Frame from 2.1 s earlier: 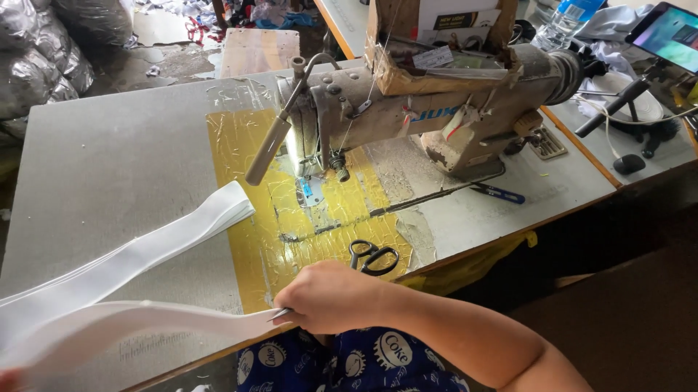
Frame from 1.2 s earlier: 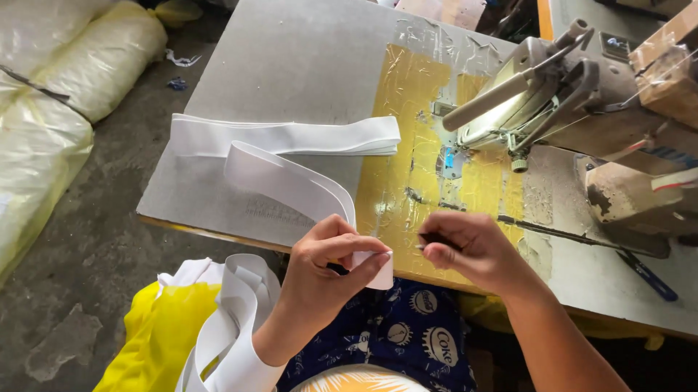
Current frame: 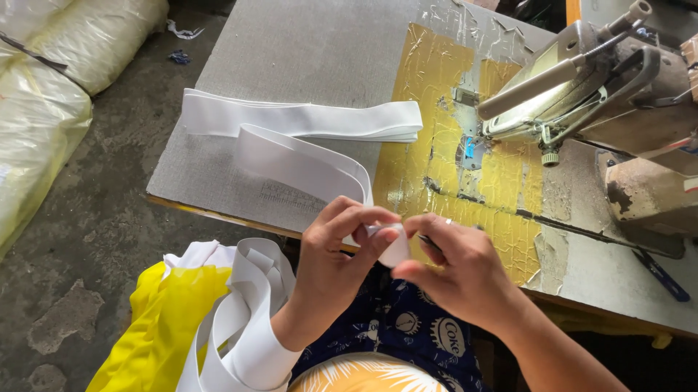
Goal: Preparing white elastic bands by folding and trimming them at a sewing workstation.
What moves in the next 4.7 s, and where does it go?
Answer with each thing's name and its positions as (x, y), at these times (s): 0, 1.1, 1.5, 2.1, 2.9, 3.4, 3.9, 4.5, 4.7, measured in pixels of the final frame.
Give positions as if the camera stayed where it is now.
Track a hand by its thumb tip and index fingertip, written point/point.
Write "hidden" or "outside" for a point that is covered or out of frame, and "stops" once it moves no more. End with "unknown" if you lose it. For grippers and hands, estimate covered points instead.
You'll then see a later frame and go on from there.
white elastic band loop: (311, 169) (315, 123) (298, 124) stops
white elastic band loop: hidden hidden hidden (380, 241) (408, 253) (384, 262) (394, 268) (445, 294) (469, 278)
small black thread snips: (432, 247) (415, 116) (348, 260) (488, 288) (487, 243) (488, 244) (493, 281) (525, 293) (609, 266)
bunch of white elastic loops: (245, 324) (173, 273) (228, 322) (208, 361) (254, 328) (259, 319) (264, 330) (253, 334) (244, 331)
left hand: (394, 241)/(396, 220) (258, 147)/(244, 79) (421, 96)/outside (379, 233)/(366, 153) (430, 298)/(432, 280) (400, 257)/(403, 242) (431, 296)/(420, 258) (455, 315)/(454, 302) (407, 324)/(403, 312)
right hand: (403, 257)/(402, 244) (407, 122)/(414, 110) (303, 285)/(305, 232) (476, 247)/(467, 235) (434, 235)/(432, 229) (433, 241)/(435, 228) (437, 265)/(440, 256) (469, 266)/(469, 262) (551, 231)/(560, 227)

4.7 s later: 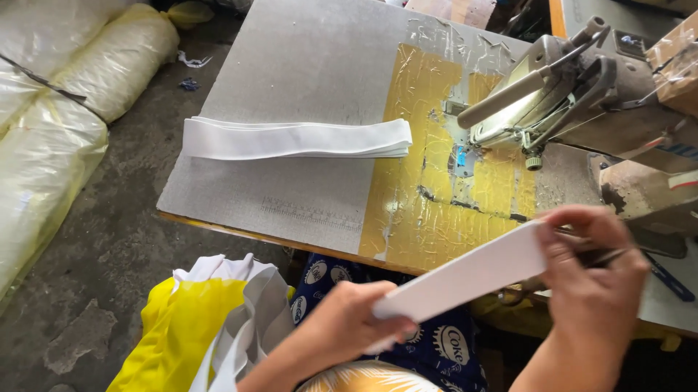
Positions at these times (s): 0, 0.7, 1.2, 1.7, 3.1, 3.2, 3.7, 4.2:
white elastic band loop: (464, 278) (387, 213) (361, 279) (375, 307) (386, 237) (382, 232) (400, 266) (399, 284)
small black thread snips: (594, 259) (540, 266) (460, 296) (430, 295) hidden hidden (438, 234) (459, 250)
bunch of white elastic loops: (249, 335) (223, 360) (231, 367) (231, 371) (205, 343) (222, 337) (216, 374) (210, 382)
left hand: (406, 326)/(402, 315) (186, 237)/(171, 223) (404, 298)/(403, 299) (402, 297)/(402, 295) (386, 272)/(389, 257) (382, 272)/(386, 270) (396, 266)/(384, 259) (404, 279)/(395, 252)
right hand: (538, 229)/(546, 224) (579, 212)/(576, 211) (445, 310)/(438, 290) (416, 309)/(412, 302) (462, 209)/(469, 198) (424, 206)/(442, 188) (412, 246)/(391, 243) (414, 275)/(414, 274)

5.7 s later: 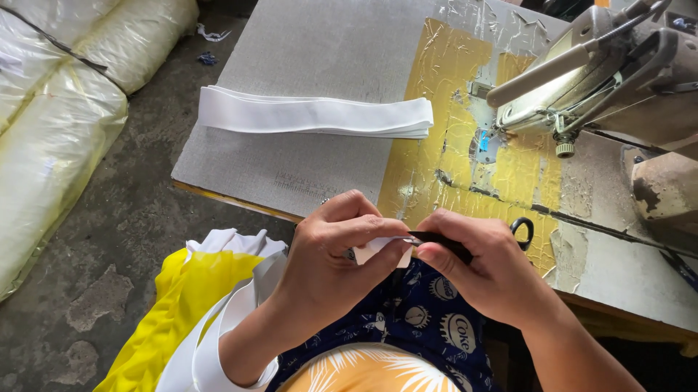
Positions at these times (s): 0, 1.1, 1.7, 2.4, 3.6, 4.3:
white elastic band loop: (382, 250) (266, 201) (315, 164) (315, 167) (330, 179) (341, 149)
small black thread snips: (438, 242) (467, 254) (429, 236) (433, 228) (460, 175) hidden
bunch of white elastic loops: (229, 343) (224, 328) (247, 334) (245, 326) (224, 324) hidden
left hand: (405, 240)/(410, 232) (85, 147)/(80, 142) (408, 228)/(413, 224) (412, 233)/(412, 223) (313, 178)/(323, 153) (302, 179)/(295, 132)
right hand: (418, 251)/(417, 249) (435, 262)/(445, 278) (407, 242)/(408, 247) (425, 229)/(420, 244) (439, 178)/(458, 188) (415, 177)/(430, 184)

